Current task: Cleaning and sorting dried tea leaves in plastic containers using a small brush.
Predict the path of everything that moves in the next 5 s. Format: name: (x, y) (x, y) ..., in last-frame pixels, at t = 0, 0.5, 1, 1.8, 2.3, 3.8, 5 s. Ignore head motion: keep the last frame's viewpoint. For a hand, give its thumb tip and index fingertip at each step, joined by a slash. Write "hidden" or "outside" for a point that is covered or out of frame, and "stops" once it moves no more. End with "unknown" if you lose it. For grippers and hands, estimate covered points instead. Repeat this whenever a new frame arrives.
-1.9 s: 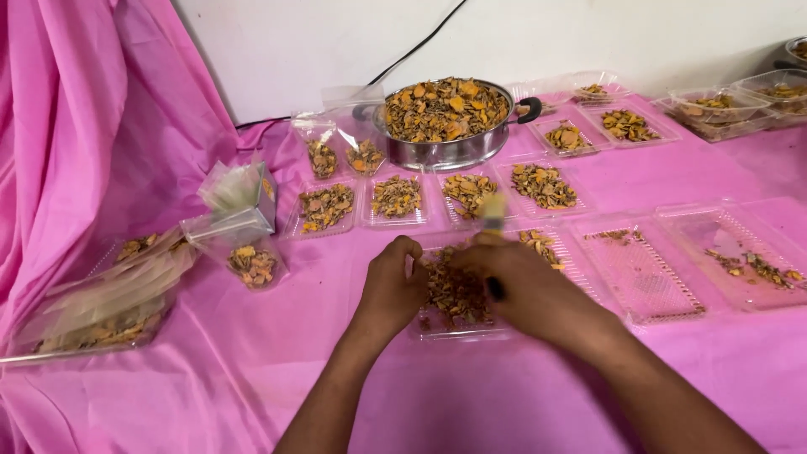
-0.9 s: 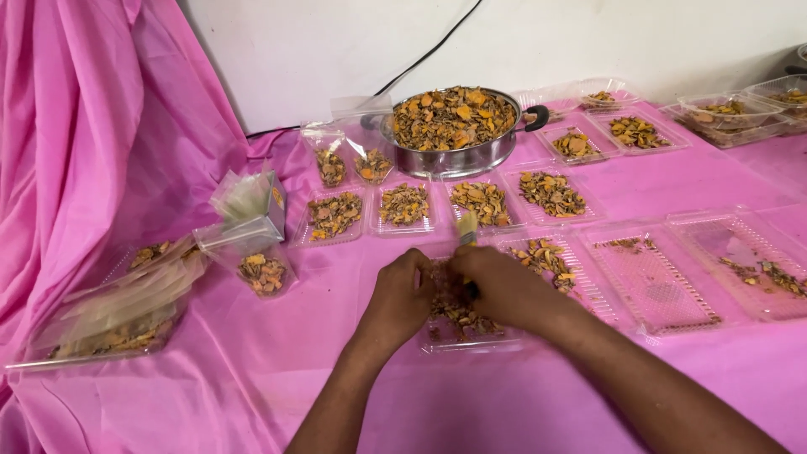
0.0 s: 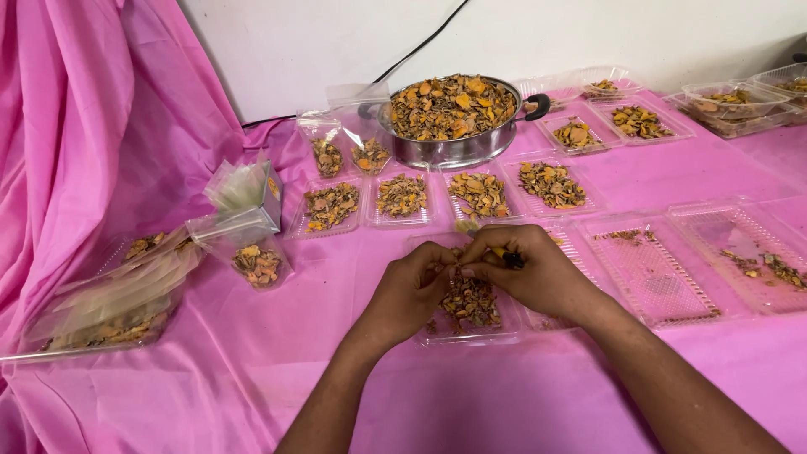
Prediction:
small yellow-handled brush: (493, 247) (500, 250) (505, 248) (537, 261) (524, 292) (568, 224) (542, 255)
left hand: (449, 277)/(458, 271) (453, 276)/(465, 264) (452, 284)/(469, 265) (446, 266)/(448, 279) (436, 262)/(448, 268) (437, 278)/(441, 276) (445, 291)/(448, 285)
right hand: (467, 271)/(458, 269) (466, 276)/(464, 267) (468, 279)/(466, 265) (556, 266)/(517, 220) (541, 303)/(513, 280) (548, 259)/(510, 230) (541, 260)/(514, 223)

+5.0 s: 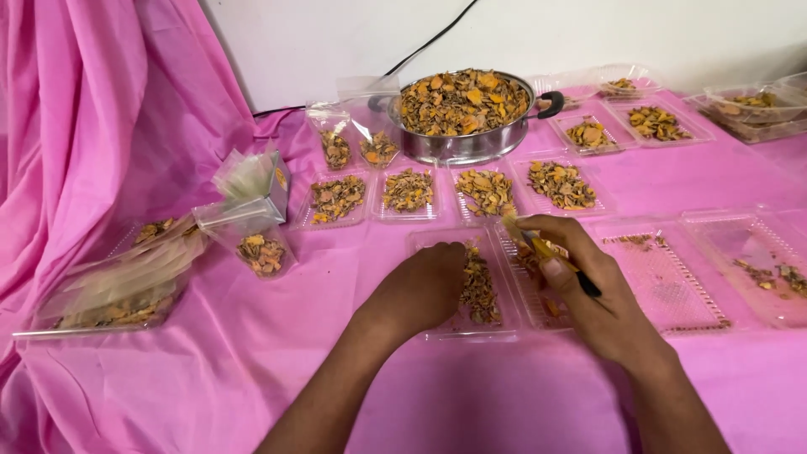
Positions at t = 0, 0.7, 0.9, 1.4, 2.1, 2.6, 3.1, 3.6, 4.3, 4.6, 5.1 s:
small yellow-handled brush: (549, 255) (556, 263) (530, 250) (503, 258) (505, 268) (510, 268) (507, 267) (518, 269) (511, 287) (507, 287) (499, 267)
left hand: (449, 286)/(453, 281) (453, 280)/(464, 278) (454, 269)/(468, 265) (468, 277)/(476, 281) (474, 287)/(478, 287) (469, 295)/(483, 290) (471, 286)/(481, 285) (464, 275)/(467, 277) (433, 241)/(434, 250) (429, 246)/(431, 246) (471, 285)/(463, 294)
right hand: (548, 259)/(522, 221) (542, 272)/(534, 254) (518, 272)/(502, 262) (482, 287)/(473, 277) (481, 294)/(476, 282) (485, 287)/(481, 284) (486, 289)/(480, 288) (511, 274)/(497, 253) (514, 310)/(505, 277) (506, 304)/(492, 280) (482, 294)/(477, 276)

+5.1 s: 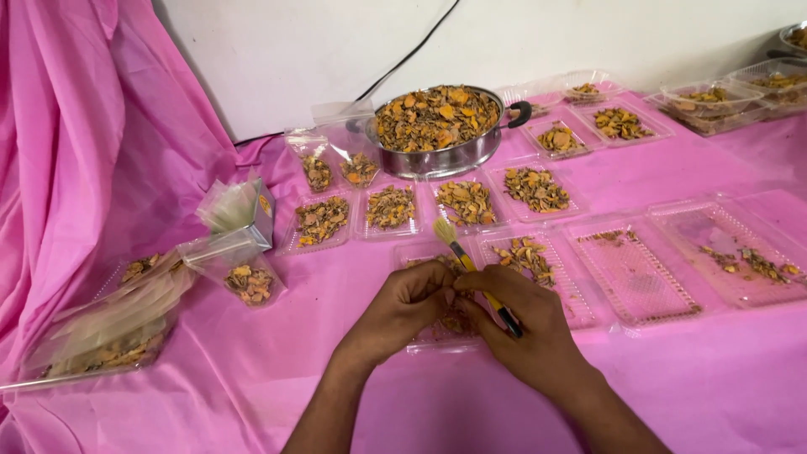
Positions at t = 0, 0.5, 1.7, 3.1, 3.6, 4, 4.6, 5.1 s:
small yellow-handled brush: (477, 275) (481, 272) (518, 288) (517, 244) (562, 241) (555, 245) (538, 259) (514, 283)
left hand: (453, 294)/(446, 304) (452, 290)/(447, 300) (436, 270)/(438, 271) (433, 274)/(439, 267) (447, 312)/(444, 279) (439, 314)/(435, 299) (437, 292)/(455, 285) (428, 264)/(431, 273)
right hand: (463, 302)/(457, 286) (464, 300)/(461, 280) (516, 298)/(520, 281) (497, 262)/(491, 254) (547, 254)/(538, 246) (540, 259)/(528, 257) (527, 270)/(512, 268) (510, 292)/(502, 262)

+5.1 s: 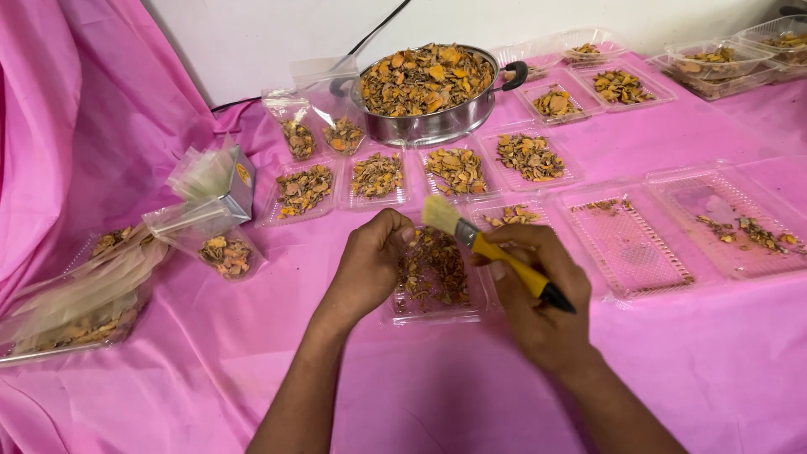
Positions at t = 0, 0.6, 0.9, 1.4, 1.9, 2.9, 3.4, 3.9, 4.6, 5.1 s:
small yellow-handled brush: (497, 252) (478, 272) (484, 276) (480, 275) (507, 258) (656, 207) (618, 220) (588, 228) (496, 265) (472, 276)
left hand: (410, 235)/(414, 244) (406, 223)/(406, 244) (407, 218)/(403, 246) (414, 225)/(414, 244) (410, 222)/(409, 245) (524, 210)/(524, 193) (454, 210)/(456, 225) (495, 239)/(501, 255) (414, 293)/(408, 251) (409, 277)/(409, 282)
right hand: (493, 262)/(485, 230) (482, 287)/(470, 267) (487, 288)/(478, 275) (484, 291)/(473, 271) (514, 270)/(506, 249) (667, 210)/(654, 197) (623, 224)/(613, 210) (588, 229)/(578, 219) (491, 272)/(477, 260) (472, 290)/(454, 281)

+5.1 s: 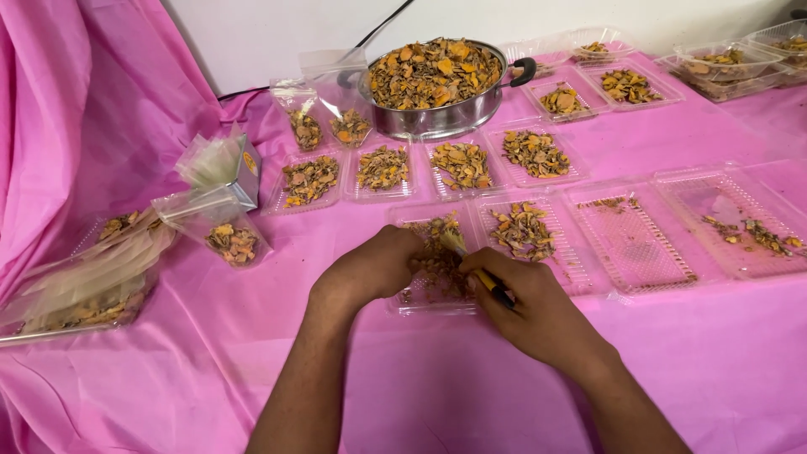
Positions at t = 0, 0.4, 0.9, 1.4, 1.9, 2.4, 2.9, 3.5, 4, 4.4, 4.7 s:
small yellow-handled brush: (479, 270) (479, 272) (452, 283) (455, 281) (529, 230) (553, 221) (547, 221) (533, 232) (523, 239) (505, 245) (525, 253)
left hand: (414, 270)/(414, 275) (398, 242)/(405, 236) (385, 253)/(396, 245) (386, 250)/(405, 241) (432, 275)/(443, 262) (434, 278)/(434, 259) (423, 262)/(441, 241) (448, 273)/(434, 265) (436, 280)/(433, 274) (436, 278)/(438, 272) (408, 246)/(425, 248)
right hand: (478, 283)/(461, 274) (477, 282)/(468, 281) (446, 294)/(443, 287) (452, 291)/(444, 288) (523, 238)/(520, 226) (541, 226)/(536, 211) (547, 226)/(542, 214) (531, 241)/(524, 226) (517, 246)/(507, 231) (503, 249)/(491, 237) (530, 272)/(520, 244)

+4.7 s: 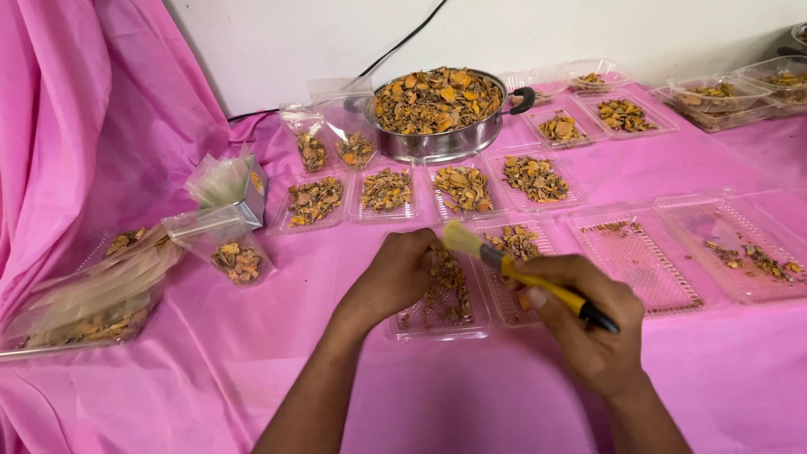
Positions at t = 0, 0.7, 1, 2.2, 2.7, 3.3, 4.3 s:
small yellow-handled brush: (526, 275) (520, 274) (523, 272) (528, 264) (508, 273) (532, 261) (496, 284)
small dried brown leaf piece: hidden (429, 238) (429, 233) (436, 237) (434, 240) (438, 237) (424, 221)
left hand: (412, 265)/(428, 268) (433, 244)/(429, 262) (428, 232)/(423, 251) (415, 254)/(443, 243) (434, 251)/(452, 248) (438, 246)/(449, 241) (422, 224)/(431, 225)
right hand: (531, 294)/(521, 266) (524, 291)/(515, 265) (526, 289)/(518, 268) (531, 275)/(520, 256) (520, 287)/(504, 270) (542, 275)/(535, 256) (508, 303)/(500, 277)

